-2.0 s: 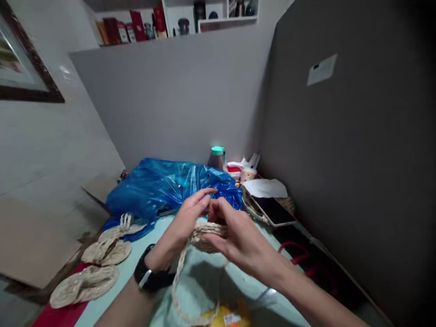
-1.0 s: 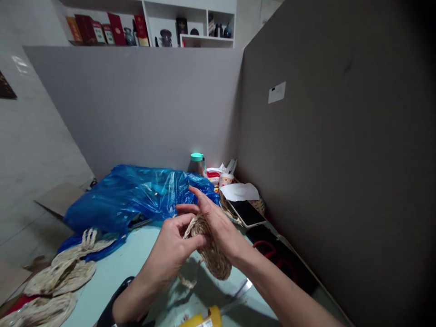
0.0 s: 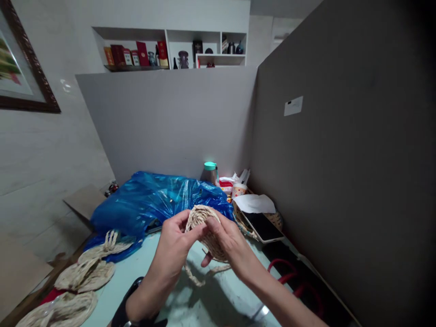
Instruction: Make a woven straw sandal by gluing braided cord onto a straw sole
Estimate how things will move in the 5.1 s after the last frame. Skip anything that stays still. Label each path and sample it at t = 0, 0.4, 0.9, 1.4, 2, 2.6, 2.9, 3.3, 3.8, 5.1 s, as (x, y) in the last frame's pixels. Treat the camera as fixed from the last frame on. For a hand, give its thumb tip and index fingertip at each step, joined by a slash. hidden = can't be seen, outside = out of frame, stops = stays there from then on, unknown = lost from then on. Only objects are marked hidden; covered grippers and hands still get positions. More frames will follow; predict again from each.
woven straw sole: (206, 231) (207, 232) (212, 240) (208, 241) (202, 229) (187, 212) (190, 210) (194, 209) (201, 215) (184, 245)
braided straw cord: (196, 280) (194, 282) (204, 273) (187, 293) (191, 276) (182, 267) (187, 265) (190, 261) (193, 268) (223, 251)
left hand: (211, 222)/(208, 217) (212, 225)/(209, 222) (214, 236)/(214, 232) (221, 241)/(219, 245) (202, 224)/(203, 217) (180, 201)/(184, 201) (180, 200)/(185, 197) (186, 203)/(188, 200) (195, 211)/(194, 217) (201, 222)/(198, 208)
right hand: (205, 215)/(194, 209) (204, 218)/(193, 214) (204, 239)/(190, 228) (205, 222)/(191, 245) (221, 201)/(213, 213) (219, 206)/(228, 221) (220, 206)/(221, 220) (216, 209)/(211, 208) (217, 211)/(210, 218) (211, 225)/(206, 223)

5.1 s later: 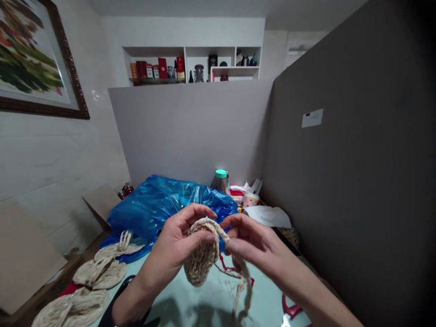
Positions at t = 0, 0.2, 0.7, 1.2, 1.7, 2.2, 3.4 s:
woven straw sole: (201, 253) (208, 259) (210, 262) (214, 270) (216, 274) (211, 275) (205, 256)
braided straw cord: (240, 263) (244, 235) (247, 227) (263, 259) (245, 308) (237, 313) (223, 303)
left hand: (218, 231)/(215, 217) (221, 231)/(222, 220) (227, 234)/(222, 226) (231, 240)/(226, 230) (232, 240)/(226, 237) (231, 239)/(227, 238) (215, 218)/(212, 218)
right hand: (228, 235)/(221, 232) (234, 232)/(234, 235) (256, 228)/(249, 232) (258, 228)/(245, 215) (232, 246)/(227, 235) (235, 238)/(230, 241) (223, 246)/(213, 235)

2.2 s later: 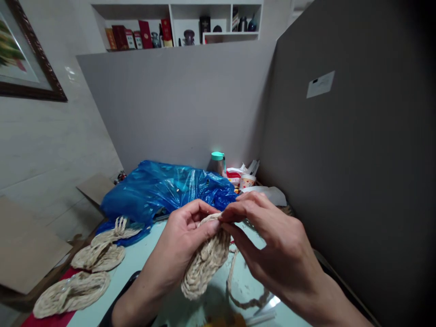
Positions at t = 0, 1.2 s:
woven straw sole: (205, 257) (199, 239)
braided straw cord: (233, 295) (219, 286)
left hand: (227, 220)/(222, 219) (209, 199)/(206, 200)
right hand: (232, 219)/(226, 222) (218, 227)/(206, 218)

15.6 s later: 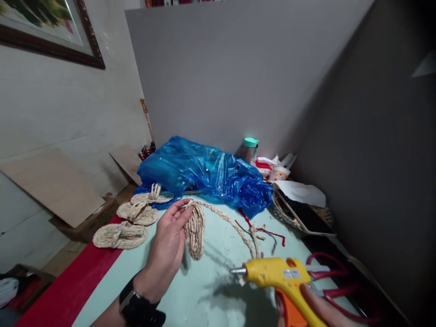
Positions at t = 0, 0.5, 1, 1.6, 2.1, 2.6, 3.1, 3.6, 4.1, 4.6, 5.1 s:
woven straw sole: (195, 231) (213, 250) (224, 262) (226, 264) (227, 265) (225, 264) (223, 264) (222, 266) (222, 267) (221, 268) (226, 268)
braided straw cord: (232, 223) (260, 243) (263, 236) (254, 256) (251, 261) (245, 267) (280, 255) (281, 258) (283, 260) (286, 263) (295, 263)
left hand: (195, 206)/(190, 200) (214, 224)/(211, 215) (224, 234)/(221, 225) (233, 240)/(232, 235) (233, 240)/(230, 234) (231, 240)/(227, 234) (230, 238)/(225, 232) (227, 239)/(224, 233) (227, 236)/(223, 230) (227, 235)/(222, 230) (239, 248)/(225, 227)

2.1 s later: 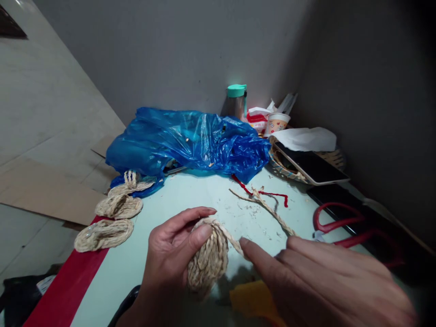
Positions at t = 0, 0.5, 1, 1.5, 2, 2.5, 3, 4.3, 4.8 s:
woven straw sole: (208, 257) (208, 254) (207, 253) (206, 254) (208, 253) (210, 252) (214, 253) (210, 241) (218, 226)
braided straw cord: (238, 247) (233, 254) (280, 226) (282, 227) (285, 227) (289, 230) (301, 228) (310, 223) (315, 209)
left hand: (214, 223)/(212, 213) (213, 222)/(209, 215) (213, 218)/(208, 211) (210, 220)/(207, 212) (210, 215)/(206, 209) (211, 214)/(207, 209) (226, 228)/(207, 205) (219, 223)/(195, 192) (229, 236)/(201, 192)
right hand: (266, 271)/(240, 247) (250, 295)/(240, 255) (250, 280)/(227, 245) unknown

